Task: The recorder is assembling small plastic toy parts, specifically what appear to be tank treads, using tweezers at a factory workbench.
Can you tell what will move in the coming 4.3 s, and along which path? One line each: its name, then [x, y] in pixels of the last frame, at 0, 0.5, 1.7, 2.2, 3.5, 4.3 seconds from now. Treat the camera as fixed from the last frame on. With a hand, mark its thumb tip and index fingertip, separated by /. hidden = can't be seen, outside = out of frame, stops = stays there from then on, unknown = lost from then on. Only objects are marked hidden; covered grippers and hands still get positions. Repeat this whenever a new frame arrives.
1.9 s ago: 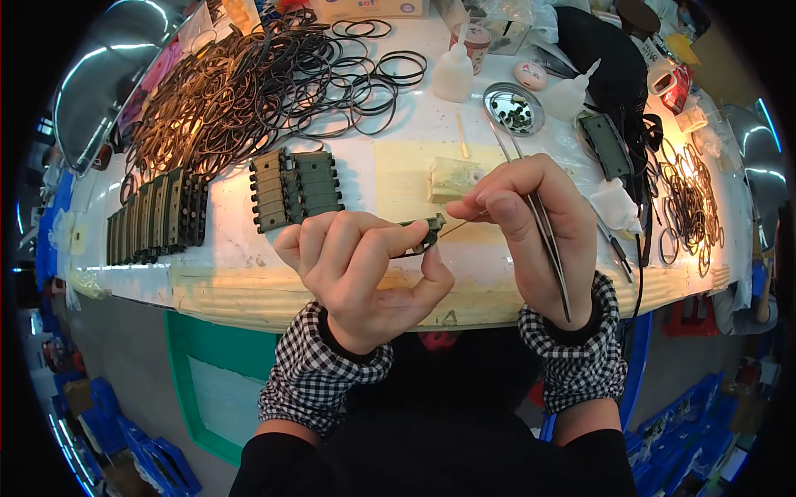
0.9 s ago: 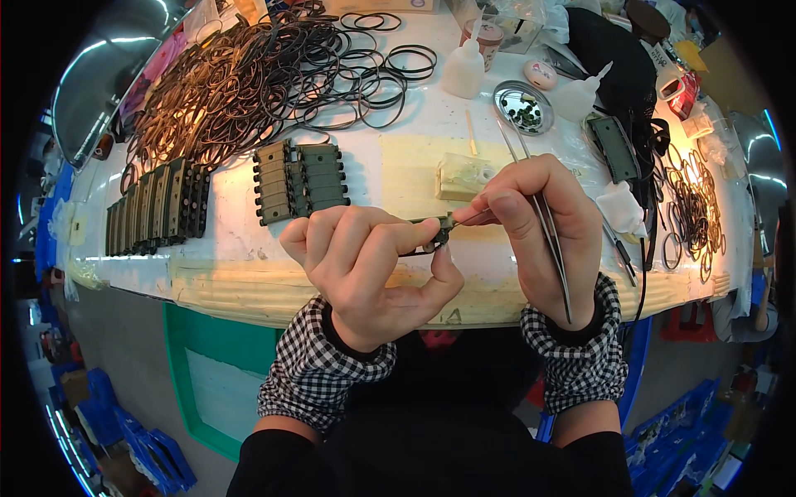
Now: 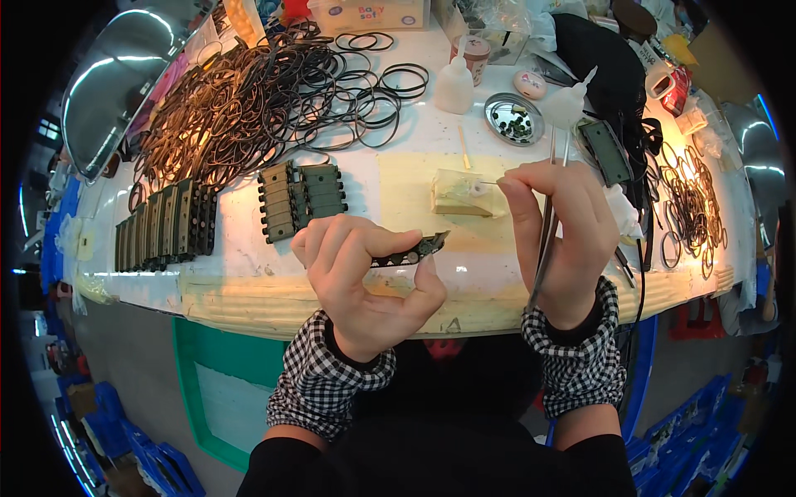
green toy tank chassis: [410, 251] [404, 250] [405, 247] [413, 244] [427, 245] [427, 249]
metal tweezers: [550, 217] [522, 242] [546, 214] [552, 235] [538, 286] [506, 253]
thin glue applicator needle: [493, 183] [430, 244] [495, 184] stops
left hand: [421, 261]/[407, 249] [391, 254]/[382, 230] [414, 259]/[401, 244] [415, 257]/[406, 244] [442, 261]/[424, 249] [428, 265]/[423, 258]
right hand: [502, 182]/[521, 179] [470, 233]/[465, 224] [506, 179]/[522, 178] [494, 220]/[522, 170] [468, 285]/[471, 260] [473, 252]/[474, 235]

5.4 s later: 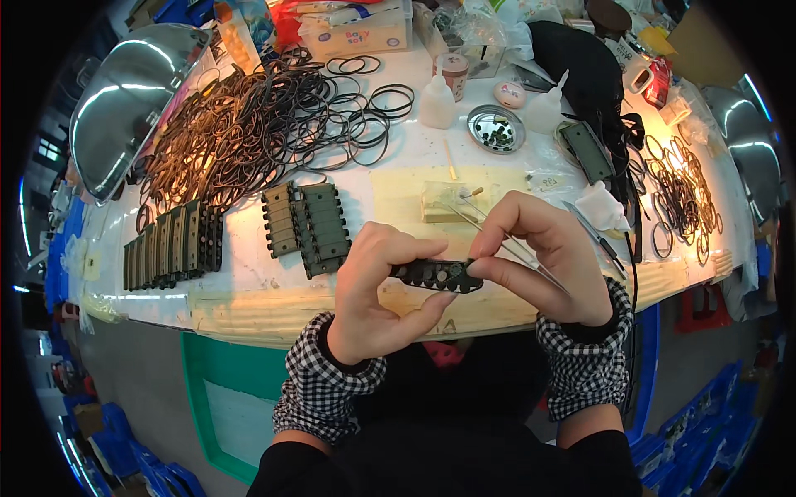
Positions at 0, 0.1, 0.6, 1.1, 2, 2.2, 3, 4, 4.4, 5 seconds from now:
green toy tank chassis: [437, 276] [444, 273] [460, 279] [356, 247] [423, 262] [420, 274] [434, 272] [139, 266] [129, 267] [126, 268]
metal tweezers: [510, 248] [534, 243] [522, 212] [528, 214] [508, 274] [508, 261] [511, 230] [519, 281] [492, 287] [491, 286]
left hand: [442, 291]/[439, 243] [445, 290]/[438, 235] [452, 304]/[448, 259] [362, 256]/[346, 246] [422, 286]/[423, 257] [422, 290]/[425, 258] [358, 244]/[408, 234] [169, 278]/[155, 280] [142, 277]/[135, 272] [139, 285]/[139, 270]
right hand: [474, 268]/[485, 250] [484, 262]/[493, 245] [463, 230]/[473, 217] [477, 196]/[477, 184] [437, 274]/[462, 259] [442, 260]/[461, 243] [445, 228]/[464, 220] [466, 298]/[487, 284] [448, 299]/[461, 289] [448, 296]/[460, 289]

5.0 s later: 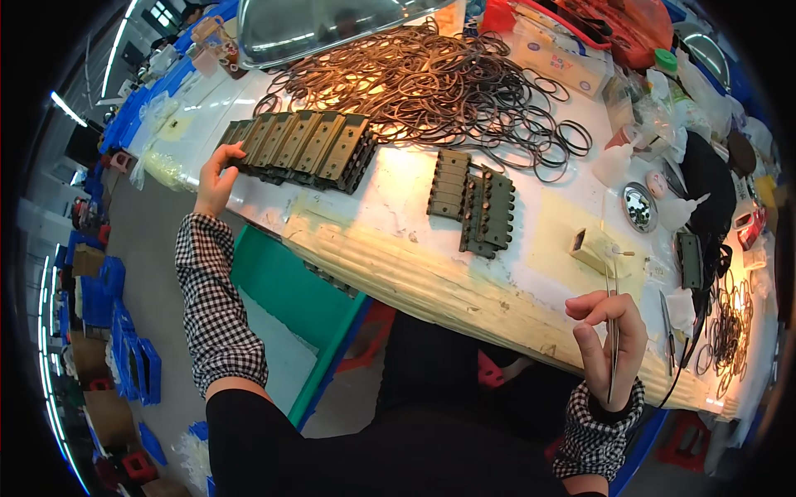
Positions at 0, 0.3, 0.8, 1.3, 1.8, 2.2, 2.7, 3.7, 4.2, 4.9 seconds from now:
green toy tank chassis: [239, 140] [263, 138] stops
green toy tank chassis: [498, 209] [498, 209] [498, 209] [498, 209] [498, 209] [498, 209] [498, 209] [498, 209] [498, 209] [486, 183]
metal tweezers: [613, 329] [663, 303] [658, 290] [699, 316] [710, 332] [678, 343] [660, 341] [659, 300] [690, 354] [684, 358]
thin glue applicator needle: [626, 253] [626, 253] [631, 252] [676, 282] [681, 311] [639, 330] [626, 324] [615, 247] stops
crumpled white tissue: [679, 309] [679, 309] [679, 309] [677, 304] [676, 299] [607, 334] [596, 331] [587, 323] [665, 326] [653, 315]
left hand: [230, 167]/[238, 153] [203, 154]/[206, 139] [421, 253]/[434, 242] [549, 357]/[566, 357] [571, 348]/[588, 344] [607, 323]/[616, 321] [601, 336]/[601, 335] [582, 337]/[593, 327] [510, 233]/[499, 228] [497, 230]/[501, 159]
right hand: [577, 323]/[588, 322] [652, 270]/[660, 260] [643, 252]/[650, 253] [696, 284]/[689, 283] [713, 310]/[700, 311] [676, 312]/[662, 319] [651, 309]/[644, 315] [634, 279]/[647, 271] [676, 333]/[684, 329] [683, 316]/[685, 318]

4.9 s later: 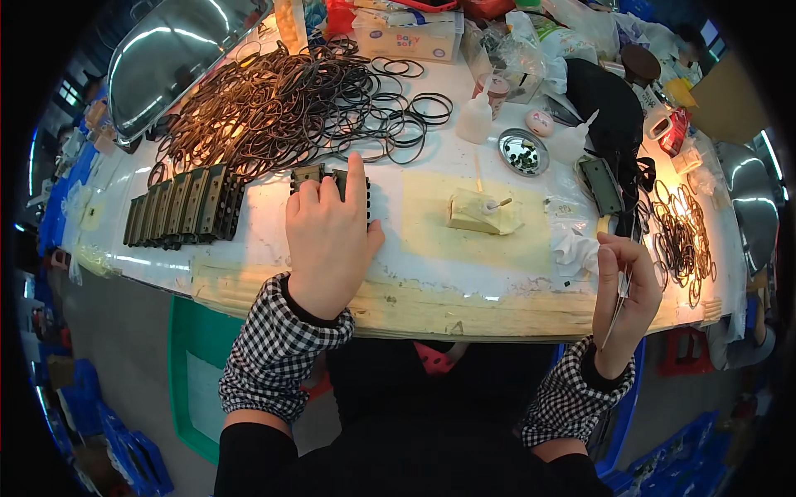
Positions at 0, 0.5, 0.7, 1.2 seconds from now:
green toy tank chassis: [343, 186] [342, 185] [295, 221] [316, 274]
metal tweezers: [621, 292] [700, 273] [733, 213] hidden
left hand: [372, 227]/[352, 158] [349, 199]/[321, 140] [279, 228]/[280, 174] [306, 278]/[316, 211]
right hand: [602, 249]/[607, 250] [714, 225]/[678, 184] [722, 192]/[713, 198] [681, 213]/[683, 211]

